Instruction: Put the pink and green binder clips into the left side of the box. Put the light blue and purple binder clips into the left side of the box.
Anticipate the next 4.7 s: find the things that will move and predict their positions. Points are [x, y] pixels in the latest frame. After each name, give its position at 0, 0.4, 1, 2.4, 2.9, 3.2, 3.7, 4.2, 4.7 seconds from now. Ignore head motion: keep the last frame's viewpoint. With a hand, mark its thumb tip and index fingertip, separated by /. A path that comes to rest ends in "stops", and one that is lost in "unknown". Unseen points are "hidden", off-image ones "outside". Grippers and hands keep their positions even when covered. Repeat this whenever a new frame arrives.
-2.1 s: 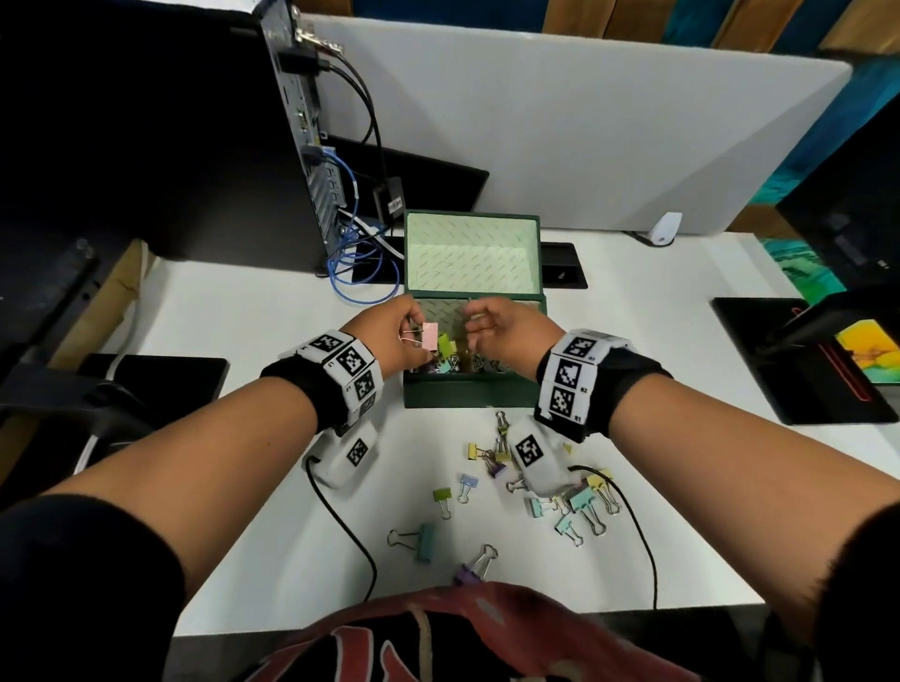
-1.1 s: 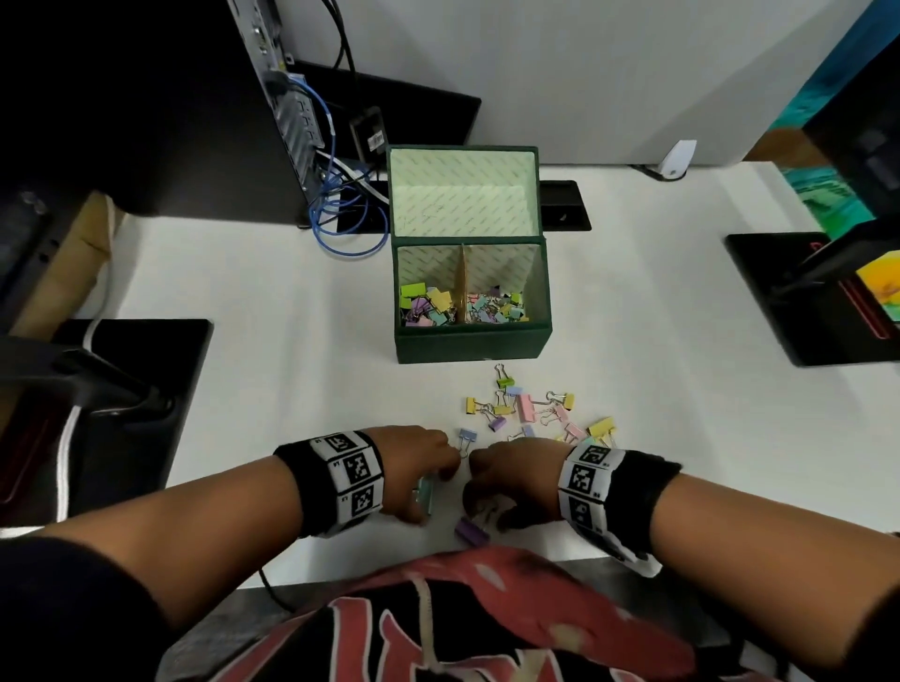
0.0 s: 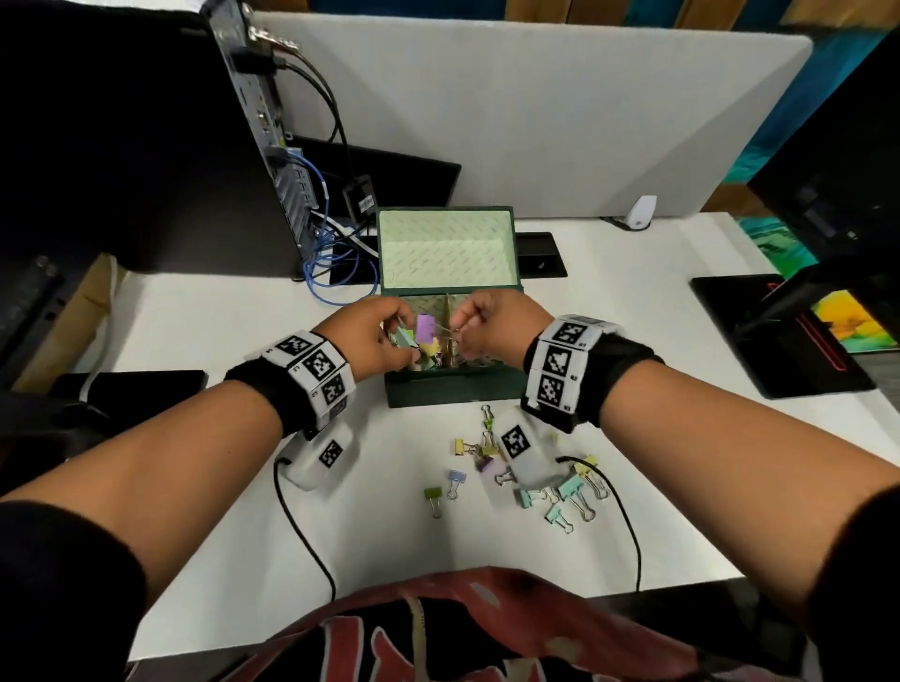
large purple binder clip: [426, 328] [419, 347] hidden [423, 343] [423, 343] [423, 343] hidden hidden hidden
large yellow binder clip: [585, 465] [585, 465] [585, 465] [594, 400] [455, 321] [406, 341] hidden hidden hidden
large light blue binder clip: [570, 487] [570, 487] [570, 487] hidden [392, 343] [396, 329] [404, 339] [411, 348] [411, 348]
small olive green binder clip: [433, 494] [433, 494] [433, 494] [433, 494] [433, 494] [433, 494] [433, 494] [443, 482] [445, 460]
left hand: [416, 354]/[415, 328] [416, 337]/[414, 314] [463, 357]/[475, 317] [531, 442]/[540, 432] [391, 327]/[388, 312] [393, 317]/[390, 309] [466, 403]/[478, 365] [446, 503]/[483, 438] [450, 469]/[462, 447]
right hand: [462, 344]/[454, 333] [476, 366]/[452, 351] [595, 417]/[582, 416] [581, 412]/[584, 403] [460, 315]/[447, 318] [451, 336]/[432, 310] [557, 420]/[537, 395] [537, 470]/[521, 417] [505, 445]/[495, 422]

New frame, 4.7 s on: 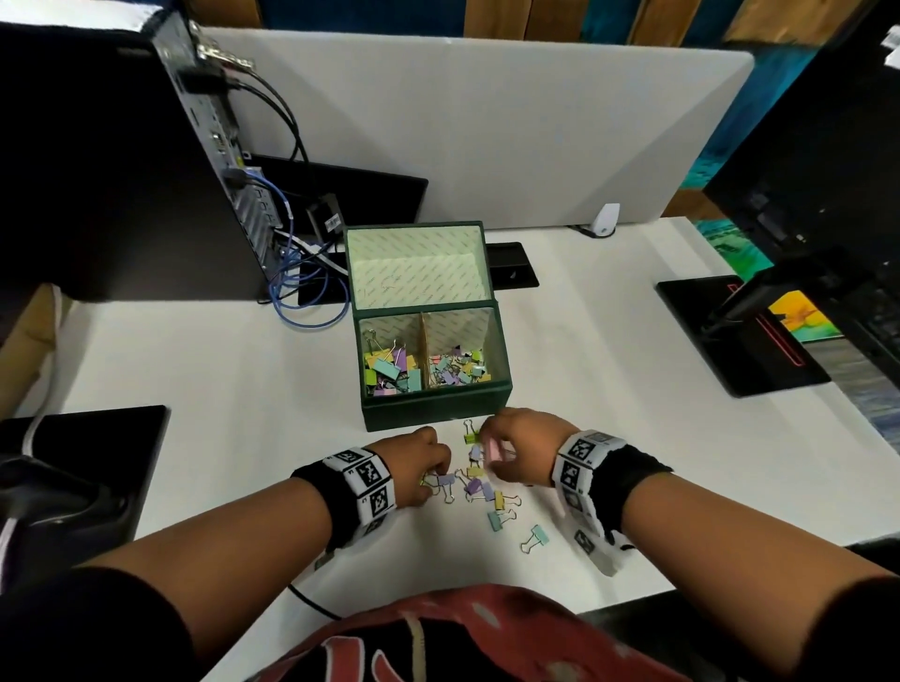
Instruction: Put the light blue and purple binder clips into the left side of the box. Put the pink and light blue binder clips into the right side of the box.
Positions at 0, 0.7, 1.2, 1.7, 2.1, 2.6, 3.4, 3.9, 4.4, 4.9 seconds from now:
small olive green binder clip: [427, 482] [442, 430] [454, 388] hidden hidden hidden hidden hidden hidden hidden
small mint binder clip: [539, 536] [539, 536] [539, 536] [539, 536] [539, 536] [539, 536] [532, 514] [527, 501] [520, 505] [520, 505]
small pink binder clip: hidden [526, 479] [526, 479] [526, 479] [526, 479] [526, 479] hidden hidden [530, 482] [520, 391]
small pink binder clip: hidden [528, 462] [531, 464] [545, 467] [534, 418] hidden hidden hidden hidden hidden
left hand: [433, 492]/[444, 468] [412, 495]/[419, 484] [460, 396]/[463, 390] [466, 369]/[471, 344] [440, 486]/[457, 465] [432, 475]/[444, 467] [479, 398]/[497, 359] [467, 486]/[483, 452] [450, 477]/[455, 460] [452, 463]/[453, 452]
right hand: [488, 463]/[476, 439] [476, 378]/[464, 369] [539, 476]/[514, 453] [549, 473]/[535, 459] [530, 432]/[530, 419] [475, 352]/[470, 328] [523, 546]/[494, 482] [533, 510]/[516, 484] [533, 493]/[523, 478] [515, 407]/[507, 397]

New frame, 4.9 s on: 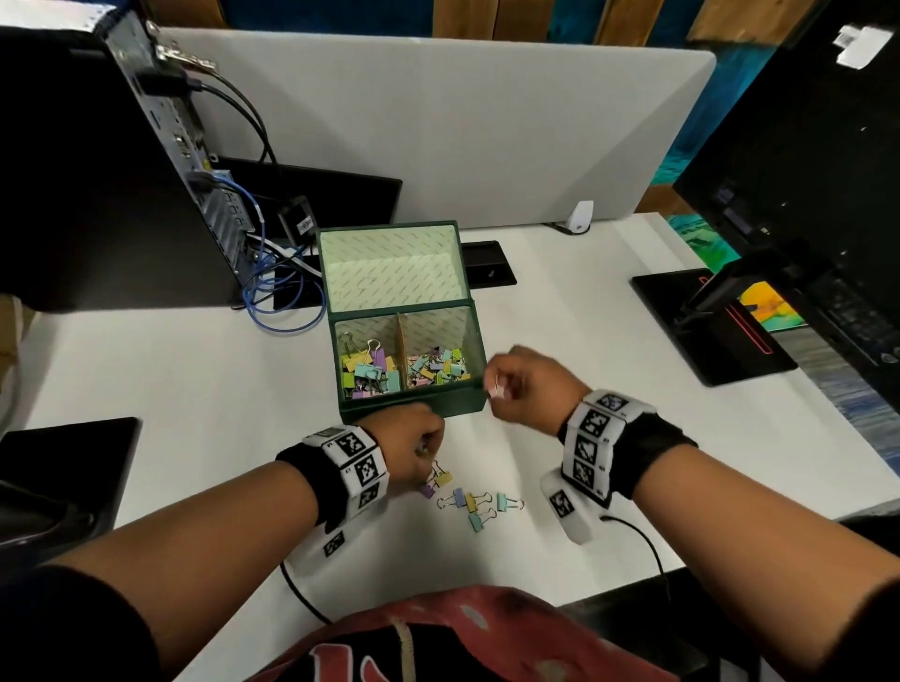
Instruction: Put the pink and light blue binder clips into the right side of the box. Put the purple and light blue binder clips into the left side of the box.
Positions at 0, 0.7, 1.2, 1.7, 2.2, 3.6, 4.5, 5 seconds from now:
small mint binder clip: [502, 502] [502, 502] [498, 493] [470, 367] hidden hidden hidden hidden
left hand: [433, 463]/[434, 452] [439, 352]/[442, 337] [426, 498]/[453, 463] [427, 501]/[435, 489] [413, 487]/[419, 481] [440, 339]/[443, 328] [357, 381]/[335, 323] [344, 396]/[334, 337]
right hand: [494, 405]/[486, 395] [504, 502]/[490, 475] [498, 504]/[478, 485] [464, 377]/[455, 363] [490, 512]/[477, 488] [467, 513]/[444, 500] [435, 301]/[438, 283] [429, 265]/[453, 286]

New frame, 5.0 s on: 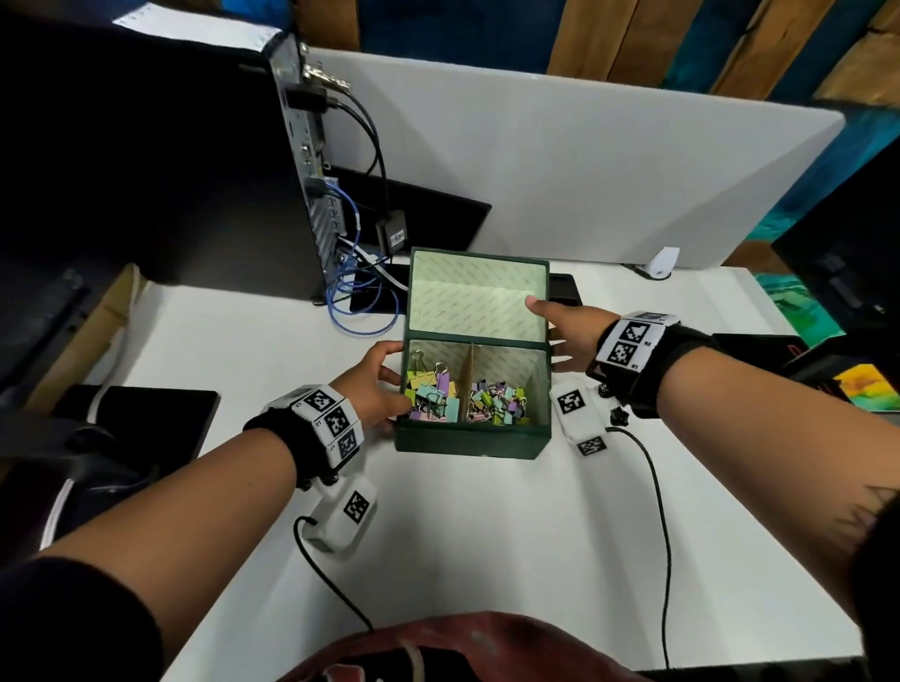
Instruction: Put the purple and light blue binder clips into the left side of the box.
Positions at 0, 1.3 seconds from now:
right hand: [514, 295]/[528, 317] [529, 407]/[546, 343]

